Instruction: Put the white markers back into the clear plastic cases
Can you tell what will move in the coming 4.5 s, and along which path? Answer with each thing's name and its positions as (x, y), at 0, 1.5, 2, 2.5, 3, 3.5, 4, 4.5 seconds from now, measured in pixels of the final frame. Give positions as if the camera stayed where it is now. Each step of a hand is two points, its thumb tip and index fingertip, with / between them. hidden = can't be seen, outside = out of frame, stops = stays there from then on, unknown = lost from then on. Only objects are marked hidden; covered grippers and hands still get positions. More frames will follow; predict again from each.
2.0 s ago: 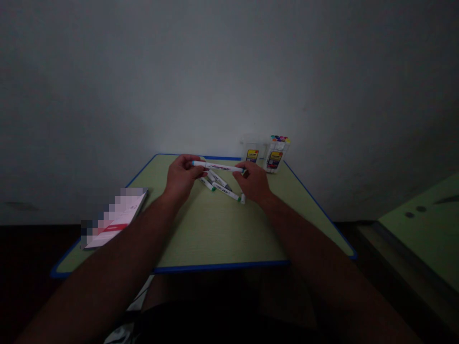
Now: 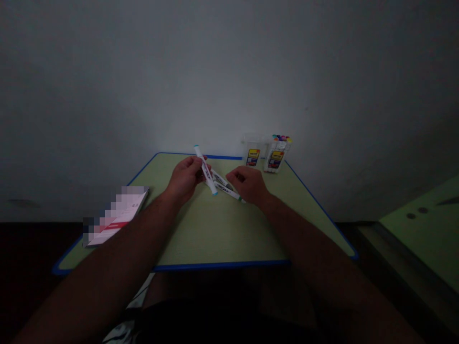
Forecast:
white marker with light blue ends: (206, 170) (224, 167) (223, 164) stops
left hand: (204, 158)/(206, 159) (207, 167)/(204, 163) stops
right hand: (227, 175)/(229, 180) (244, 165)/(241, 164) (246, 164)/(243, 163) stops

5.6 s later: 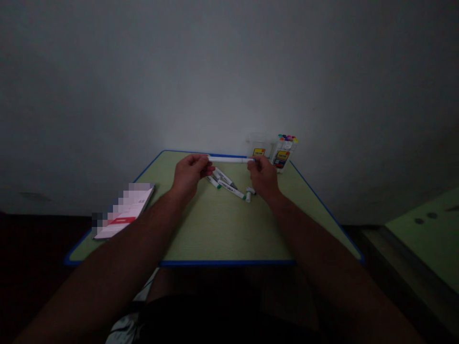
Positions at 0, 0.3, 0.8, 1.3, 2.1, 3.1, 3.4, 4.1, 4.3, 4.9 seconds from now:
white marker with light blue ends: (229, 160) (229, 161) (229, 161) (228, 161) (226, 164) (251, 146) (272, 137) (264, 136) (261, 137) (250, 147)
left hand: (208, 157)/(207, 159) (208, 157)/(209, 158) (210, 159)/(209, 158) (215, 164)/(211, 157) (216, 165)/(213, 159) (214, 170)/(215, 165) (216, 173)/(218, 169) stops
right hand: (249, 160)/(249, 161) (250, 157)/(250, 166) (251, 157)/(250, 167) (252, 156)/(251, 171) (249, 157)/(250, 175) (273, 147)/(272, 155) (294, 144)/(291, 149) (280, 125)/(281, 130) (272, 122)/(274, 127) (257, 132)/(260, 133)

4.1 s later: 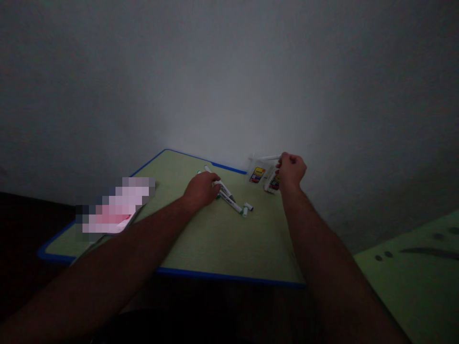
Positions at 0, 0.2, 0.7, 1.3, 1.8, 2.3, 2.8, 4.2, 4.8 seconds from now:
white marker with light blue ends: (270, 159) (266, 158) (254, 165) stops
left hand: (219, 184)/(220, 180) (220, 184)/(220, 181) (221, 184)/(221, 182) (221, 184)/(222, 182) (221, 184)/(221, 182) (221, 185)/(221, 182) (220, 185)/(221, 182) (200, 188)/(207, 180) (202, 182)/(206, 179)
right hand: (284, 152)/(284, 156) (278, 148)/(278, 152) (262, 153)/(264, 154) (263, 156)/(263, 157) (263, 155)/(262, 155) (260, 156)/(260, 153) (266, 153)/(263, 150) (246, 183)/(244, 185) (231, 198)/(235, 197)

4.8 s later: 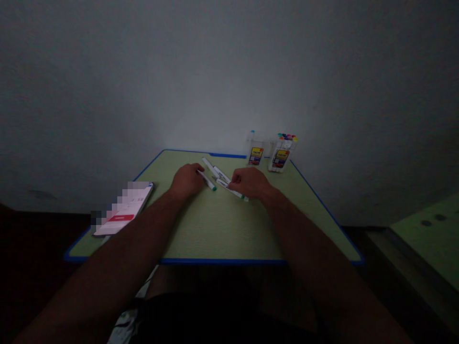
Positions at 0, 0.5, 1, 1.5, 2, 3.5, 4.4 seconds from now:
white marker with green end: (235, 192) (227, 186) (226, 164) (216, 165) (212, 167) stops
white marker cap with green end: (246, 197) (246, 197) (246, 197) (246, 197) (246, 197) (240, 191) (240, 170)
left hand: (199, 174)/(203, 171) (200, 169)/(204, 170) (210, 167)/(210, 170) (220, 168)/(219, 173) (215, 164)/(211, 169) stops
right hand: (230, 185)/(234, 183) (232, 192)/(232, 187) (230, 172)/(233, 171) (223, 177)/(225, 174) (248, 199)/(244, 184) (244, 194)/(239, 190) (239, 174)/(243, 170)

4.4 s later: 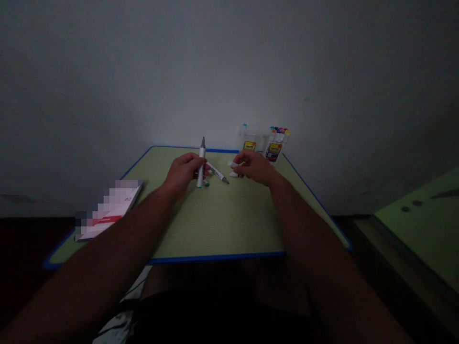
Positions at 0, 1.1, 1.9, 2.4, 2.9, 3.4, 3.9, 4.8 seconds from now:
white marker with green end: (202, 162) (210, 164) (211, 166) (209, 163) (208, 162) (194, 162) (195, 162) (207, 172)
white marker cap with green end: (233, 164) (236, 160) (242, 159) (233, 161) (243, 157) (240, 158) (238, 159) (234, 158)
left hand: (207, 160)/(204, 163) (211, 166)/(210, 168) (210, 169)/(213, 168) (208, 166)/(209, 167) (208, 166)/(208, 166) (196, 159)/(200, 157) (197, 159)/(202, 157) (211, 168)/(212, 169)
right hand: (232, 169)/(236, 165) (235, 163)/(238, 157) (244, 159)/(244, 154) (234, 159)/(235, 160) (240, 162)/(240, 156) (236, 163)/(237, 158) (232, 165)/(237, 160) (230, 159)/(237, 158)

